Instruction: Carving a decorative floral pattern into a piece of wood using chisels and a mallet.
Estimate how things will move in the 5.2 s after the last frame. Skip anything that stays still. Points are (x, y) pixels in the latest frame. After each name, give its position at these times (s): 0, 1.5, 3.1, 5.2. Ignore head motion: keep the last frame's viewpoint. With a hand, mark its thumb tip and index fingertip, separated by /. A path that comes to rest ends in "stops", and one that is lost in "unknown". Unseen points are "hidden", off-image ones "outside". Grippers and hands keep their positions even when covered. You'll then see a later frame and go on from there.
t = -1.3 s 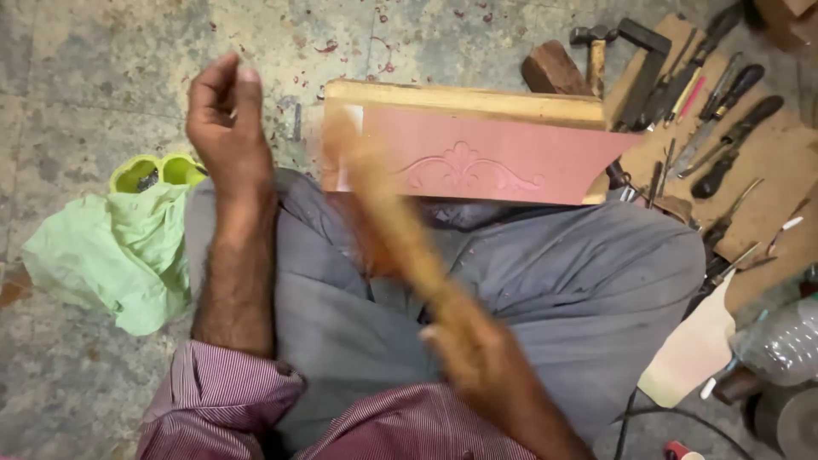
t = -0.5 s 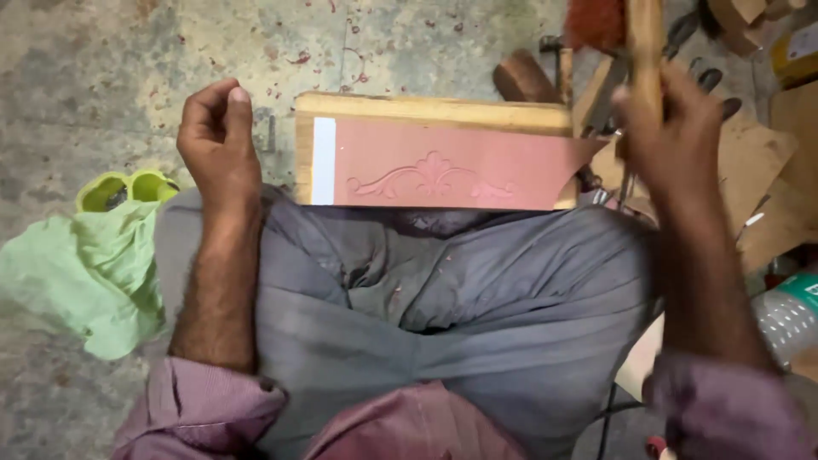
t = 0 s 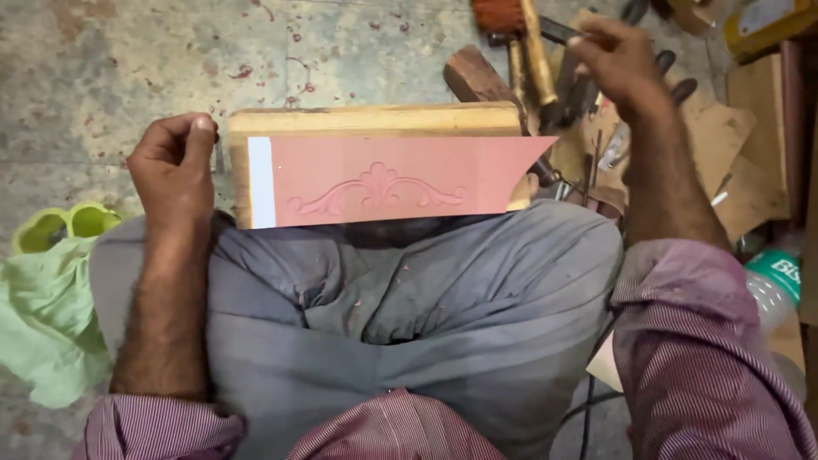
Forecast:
black-handled chisel with brass ferrule: hidden (587, 191) (340, 102) (391, 94)
left hand: (203, 123)/(205, 121) (352, 152)/(348, 122) (386, 132)/(377, 117) (406, 153)/(399, 130)
right hand: (569, 49)/(570, 39) (603, 204)/(604, 177) (67, 58)/(151, 48) unknown

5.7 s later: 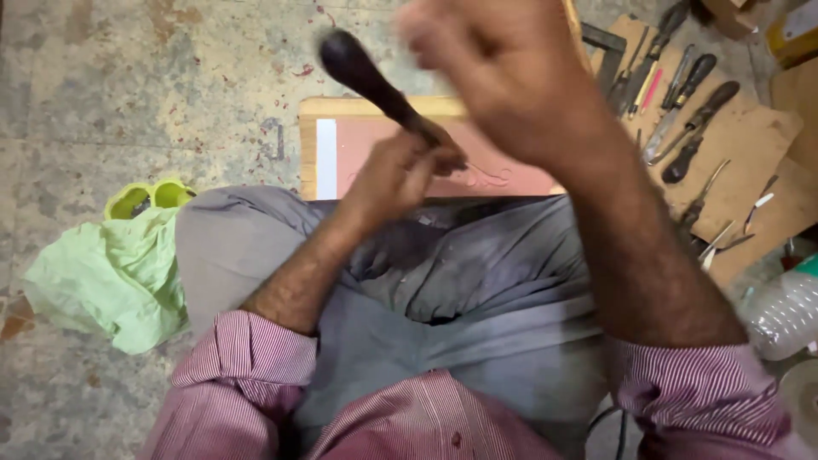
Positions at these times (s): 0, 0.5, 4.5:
black-handled chisel with brass ferrule: (390, 100) (278, 44) (432, 80)
left hand: (443, 153)/(448, 146) (357, 84)/(339, 64) (421, 144)/(424, 132)
right hand: (402, 64)/(393, 65) (459, 189)/(447, 142) (348, 27)/(398, 53)

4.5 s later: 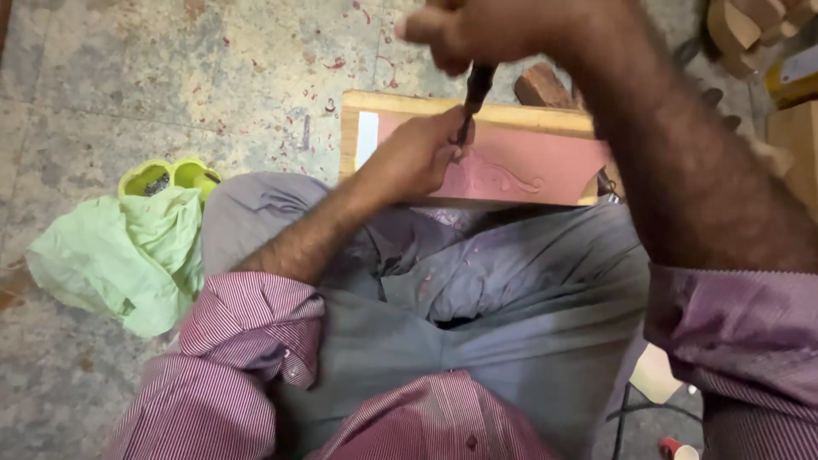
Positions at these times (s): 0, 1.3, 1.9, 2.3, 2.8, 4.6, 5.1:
black-handled chisel with brass ferrule: (478, 87) (358, 70) (342, 109) (371, 154) (382, 179) (417, 150) (306, 105)
left hand: (455, 148)/(460, 137) (417, 133)/(412, 121) (409, 135)/(407, 127) (424, 153)/(419, 145) (426, 163)/(424, 153) (428, 156)/(429, 149) (385, 129)/(379, 120)
right hand: (407, 28)/(449, 57) (501, 171)/(488, 147) (414, 300)/(400, 286) (336, 397)/(311, 369) (331, 349)/(316, 312) (393, 217)/(398, 224) unknown

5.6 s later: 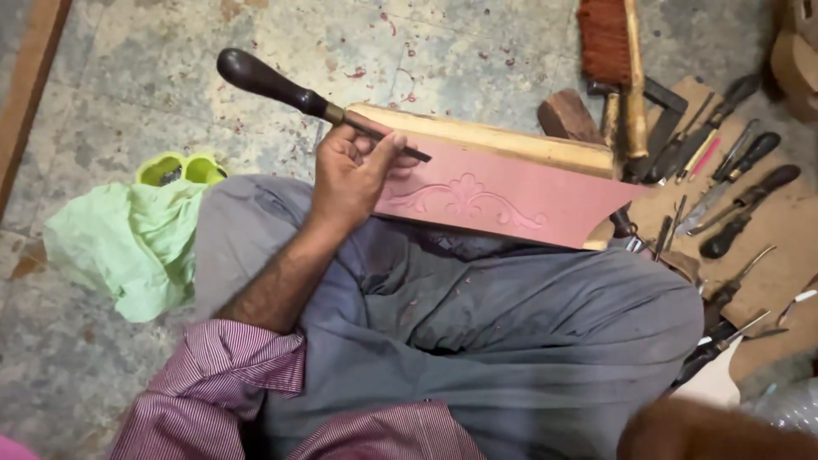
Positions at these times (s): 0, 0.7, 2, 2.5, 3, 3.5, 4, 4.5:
black-handled chisel with brass ferrule: (322, 109) (322, 112) (365, 130) hidden hidden hidden hidden (521, 154)
left hand: (393, 138)/(390, 132) (394, 132)/(394, 128) (419, 136)/(411, 135) (423, 144)/(418, 137) (451, 123)/(426, 112) (446, 157)/(434, 146) (473, 159)/(462, 142) (459, 147)/(443, 93)

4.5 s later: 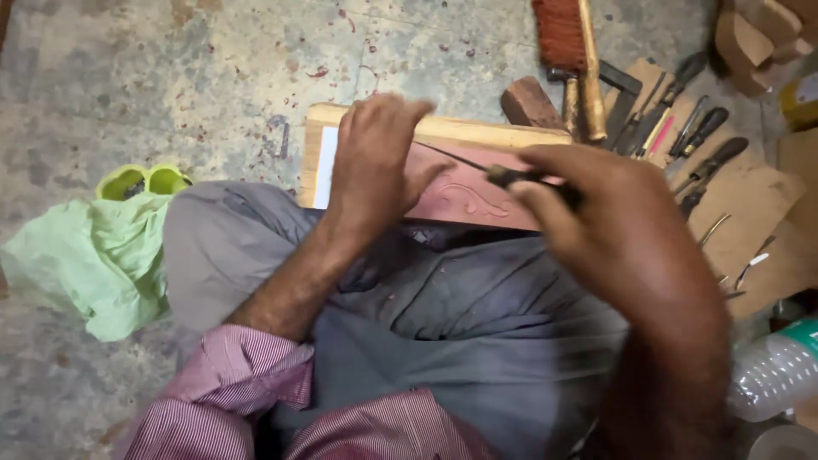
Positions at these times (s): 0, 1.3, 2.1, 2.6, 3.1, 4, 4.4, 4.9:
black-handled chisel with brass ferrule: (509, 178) (608, 231) hidden hidden hidden hidden hidden hidden
left hand: (439, 164)/(422, 111) (477, 263)/(480, 254) (487, 273)/(489, 263) (492, 272)/(495, 262) (508, 301)/(520, 262) (443, 210)/(434, 233) (442, 198)/(440, 214) (442, 196)/(440, 214)
right hand: (514, 193)/(520, 164) (643, 266)/(626, 241) (622, 236)/(637, 224) (613, 246)/(621, 241) (646, 272)/(653, 275) (435, 257)/(436, 240) (440, 245)/(444, 213) (444, 236)/(439, 214)

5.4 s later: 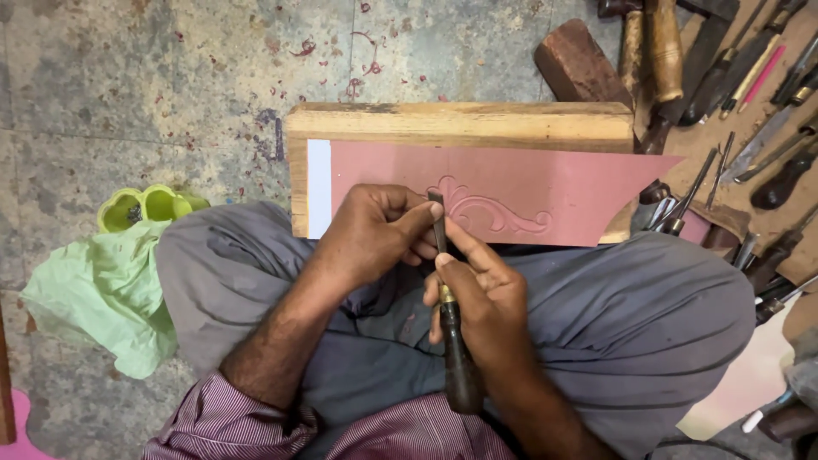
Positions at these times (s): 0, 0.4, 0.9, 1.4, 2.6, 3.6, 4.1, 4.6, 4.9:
black-handled flat chisel with brass ferrule: (449, 299) (447, 299) (446, 300) (449, 299) (533, 306) (745, 209) hidden hidden hidden
left hand: (436, 205)/(440, 224) (430, 206)/(434, 223) (428, 206)/(430, 227) (428, 207)/(430, 228) (476, 262)/(488, 259) (505, 394)/(522, 361) (201, 170)/(218, 151) (192, 157)/(209, 139) (282, 216)/(238, 162)
right hand: (442, 262)/(440, 222) (441, 260)/(436, 221) (438, 260)/(430, 219) (441, 259)/(435, 220) (527, 340)/(542, 282) (719, 221)/(750, 196) unknown

